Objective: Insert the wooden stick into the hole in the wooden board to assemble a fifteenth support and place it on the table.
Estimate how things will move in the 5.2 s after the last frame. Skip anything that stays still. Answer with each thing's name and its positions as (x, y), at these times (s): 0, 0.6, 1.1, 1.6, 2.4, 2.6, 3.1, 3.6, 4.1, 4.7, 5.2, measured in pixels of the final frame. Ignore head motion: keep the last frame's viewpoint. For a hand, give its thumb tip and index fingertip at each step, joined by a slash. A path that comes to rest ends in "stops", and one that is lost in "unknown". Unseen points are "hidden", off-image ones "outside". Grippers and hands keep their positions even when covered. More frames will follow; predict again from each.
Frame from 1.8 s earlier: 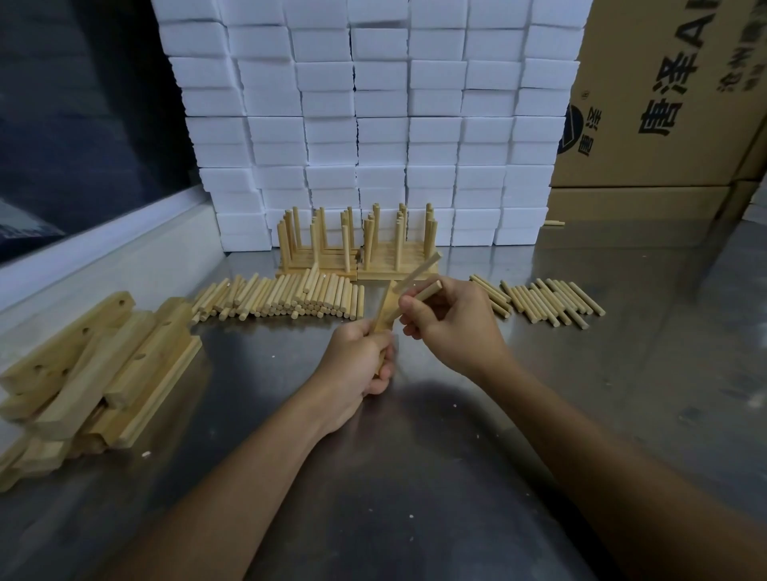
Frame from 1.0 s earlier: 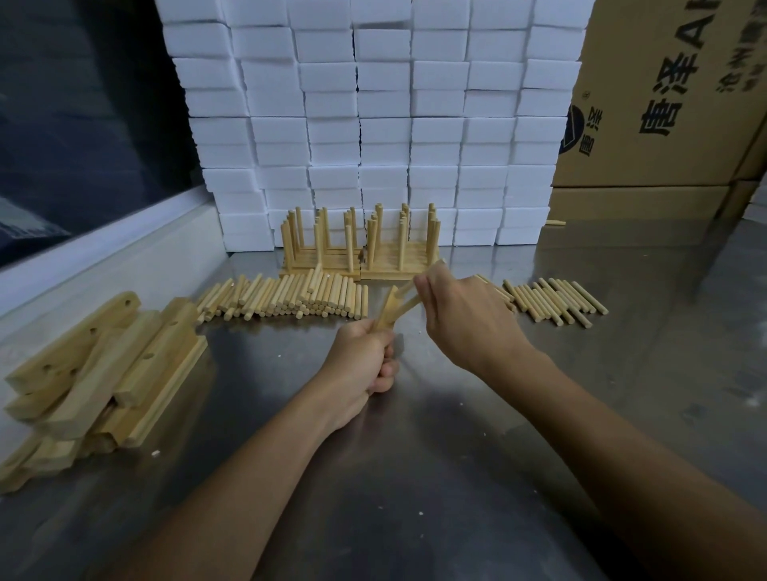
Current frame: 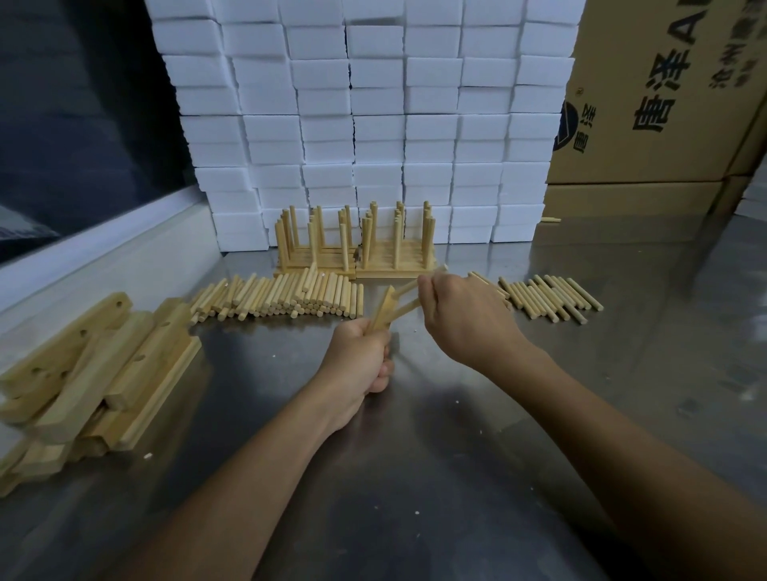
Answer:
wooden board with three holes: (380, 322) (359, 314) (360, 314) (360, 304) (351, 297) (352, 296) (352, 300) (348, 300) (351, 301) (355, 304) (346, 309)
round wooden stick: (418, 281) (383, 265) (385, 263) (389, 248) (378, 236) (379, 235) (372, 240) (368, 241) (375, 246) (387, 251) (375, 257)
round wooden stick: (413, 304) (382, 288) (383, 286) (385, 277) (371, 259) (372, 259) (366, 264) (363, 264) (375, 270) (381, 282) (377, 276)
round wooden stick: hidden (486, 297) (484, 300) (476, 286) (441, 296) (434, 290) (407, 299) (386, 316) (381, 320) (373, 320) (376, 307)
left hand: (382, 335)/(390, 337) (368, 331)/(370, 328) (366, 325)/(372, 326) (363, 310)/(371, 314) (346, 295)/(368, 309) (341, 293)/(369, 310) (340, 296)/(366, 317) (339, 296)/(367, 314) (342, 297)/(366, 325) (347, 300)/(369, 329) (339, 301)/(362, 328)
right hand: (419, 272)/(431, 306) (431, 283)/(440, 318) (478, 306)/(491, 324) (473, 300)/(471, 282) (430, 288)/(430, 290) (421, 284)/(421, 299) (419, 277)/(413, 292) (386, 315)/(373, 305) (381, 319)/(361, 319) (377, 319)/(362, 323) (401, 284)/(394, 276)

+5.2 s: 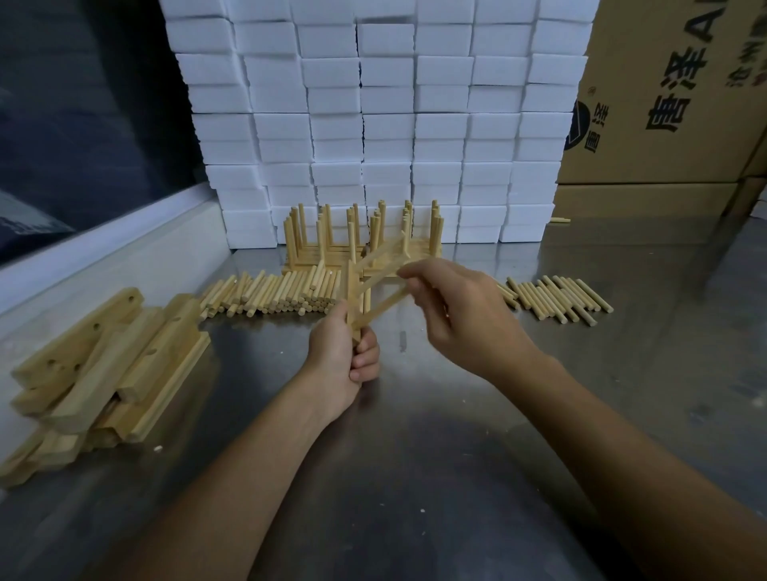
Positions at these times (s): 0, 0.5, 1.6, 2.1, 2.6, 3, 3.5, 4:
wooden board with three holes: (354, 307) (354, 307) (345, 303) (358, 301) (371, 294) (488, 256) (477, 255) (469, 257)
round wooden stick: (383, 255) (389, 263) (356, 247) (343, 244) (343, 246) (477, 210) (455, 228) (447, 226)
round wooden stick: (385, 274) (386, 282) (371, 265) (373, 259) (386, 255) (510, 225) (479, 227) (473, 231)
round wooden stick: (383, 305) (377, 314) (388, 293) (412, 270) (430, 262) (546, 241) (507, 223) (502, 232)
left hand: (346, 299)/(369, 326) (348, 306)/(363, 324) (344, 295)/(381, 306) (364, 296)/(385, 308) (377, 309)/(383, 311) (338, 317)/(347, 321) stops
right hand: (409, 283)/(402, 274) (417, 306)/(411, 299) (385, 291)/(405, 285) (399, 298)/(397, 299) (422, 297)/(418, 296) (524, 266)/(519, 273) (506, 252)/(506, 253) (504, 262)/(503, 260)

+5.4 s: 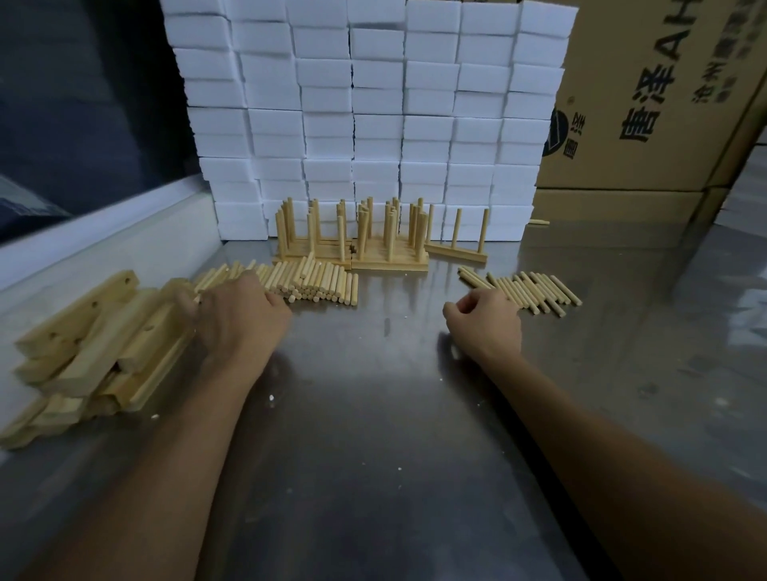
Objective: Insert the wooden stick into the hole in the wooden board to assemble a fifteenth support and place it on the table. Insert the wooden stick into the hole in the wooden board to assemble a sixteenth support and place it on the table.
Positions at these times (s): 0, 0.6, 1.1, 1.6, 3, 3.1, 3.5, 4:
wooden board with three holes: (156, 328) (156, 339) (178, 314) (367, 332) (316, 314) stops
round wooden stick: hidden hidden hidden (361, 284) (359, 284) (356, 285) (366, 291) (375, 301)
left hand: (263, 285)/(260, 301) (216, 313)/(213, 300) (224, 296)/(226, 266) (360, 297)/(362, 282) (318, 291)/(325, 290) (320, 291)/(328, 290) stops
right hand: (451, 304)/(453, 314) (451, 304)/(450, 315) (448, 303)/(449, 313) (372, 309)/(374, 292) (341, 298)/(354, 304) (343, 296)/(357, 304) (365, 303)/(379, 302) (377, 300)/(388, 298)

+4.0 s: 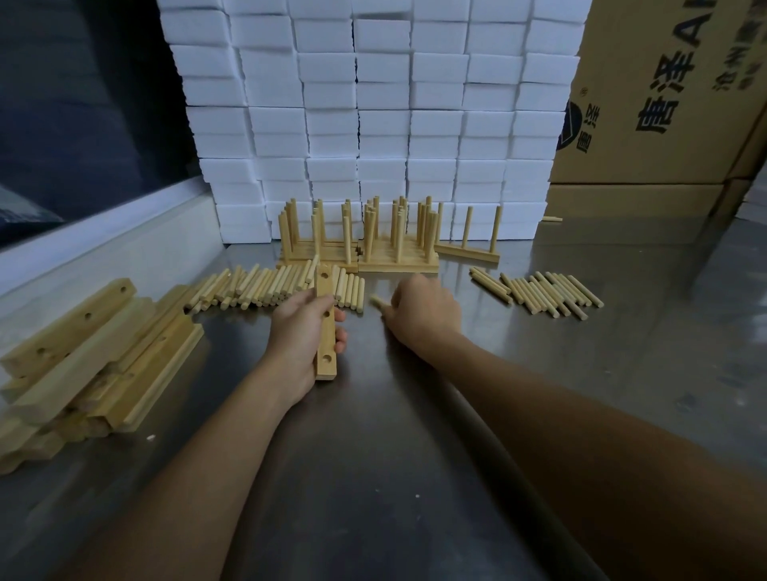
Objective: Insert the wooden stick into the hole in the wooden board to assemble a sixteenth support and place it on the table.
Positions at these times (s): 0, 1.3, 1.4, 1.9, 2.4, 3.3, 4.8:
wooden board with three holes: (326, 322) (361, 336) (364, 337) (353, 336) (360, 338) (376, 330) (384, 323)
round wooden stick: (383, 305) (427, 291) (429, 284) (423, 280) (422, 291) (424, 307) (433, 301)
left hand: (330, 297)/(338, 295) (376, 298)/(379, 318) (379, 297)/(388, 310) (366, 296)/(376, 312) (377, 299)/(386, 307) (398, 306)/(410, 277) (398, 316)/(411, 321)
right hand: (385, 305)/(397, 302) (424, 286)/(413, 282) (420, 283)/(414, 279) (429, 298)/(423, 271) (418, 285)/(410, 271) (412, 303)/(413, 298) (427, 289)/(409, 316)

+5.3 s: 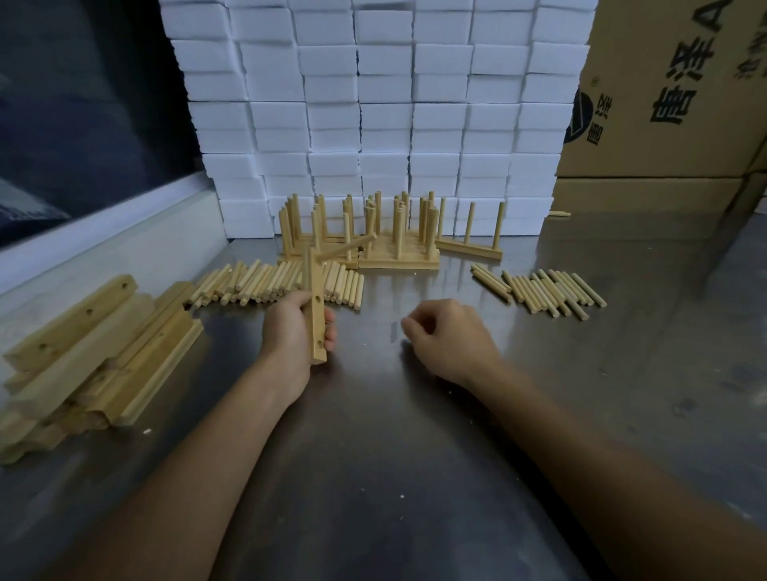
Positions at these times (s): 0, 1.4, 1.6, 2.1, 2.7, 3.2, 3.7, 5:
wooden board with three holes: (315, 307) (313, 304) (322, 302) (337, 302) (356, 300) (368, 306) (367, 308) (342, 309)
round wooden stick: (346, 247) (338, 239) (351, 242) (367, 240) (398, 245) (424, 273) (423, 274) (388, 261)
round wooden stick: hidden (381, 294) (384, 303) (385, 313) (389, 319) (381, 312) (382, 313) (386, 292)
left hand: (309, 294)/(331, 301) (344, 285)/(339, 296) (347, 294)/(347, 299) (367, 289)/(366, 301) (347, 282)/(384, 301) (358, 286)/(378, 318) (362, 288)/(374, 325) (338, 301)/(362, 307)
right hand: (403, 317)/(401, 325) (420, 293)/(413, 308) (418, 300)/(411, 312) (377, 310)/(365, 302) (370, 308)/(373, 304) (378, 311)/(376, 312) (375, 308)/(378, 313) (418, 309)/(414, 328)

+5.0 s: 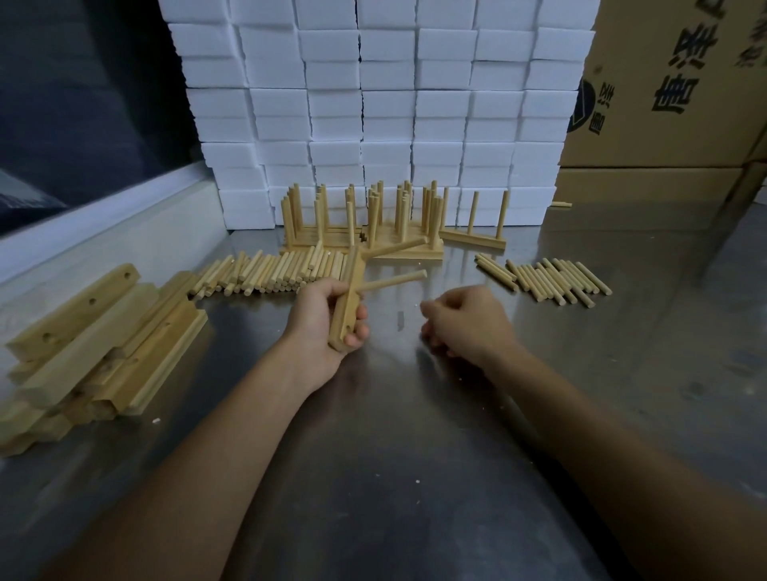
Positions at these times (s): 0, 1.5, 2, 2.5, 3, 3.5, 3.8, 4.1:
wooden board with three holes: (349, 297) (326, 285) (337, 287) (336, 286) (340, 287) (346, 286) (352, 285) (357, 286)
round wooden stick: (395, 248) (340, 229) (353, 228) (351, 228) (359, 227) (369, 224) (386, 225) (398, 232)
round wooden stick: (393, 280) (341, 252) (352, 252) (353, 251) (359, 249) (367, 248) (384, 257) (395, 267)
round wooden stick: hidden (406, 273) (460, 292) (467, 249) (429, 273) (382, 316) (381, 318) (370, 317)
left hand: (345, 289)/(369, 295) (322, 283)/(352, 281) (327, 280)/(354, 288) (327, 280)/(355, 288) (332, 279)/(359, 287) (341, 278)/(365, 287) (347, 274)/(370, 294) (355, 275)/(366, 304)
right hand: (426, 297)/(422, 316) (424, 266)/(424, 271) (475, 261)/(459, 261) (453, 261)/(441, 263) (420, 275)/(414, 232) (364, 314)/(365, 314) (362, 315)/(359, 317) (358, 323)/(359, 322)

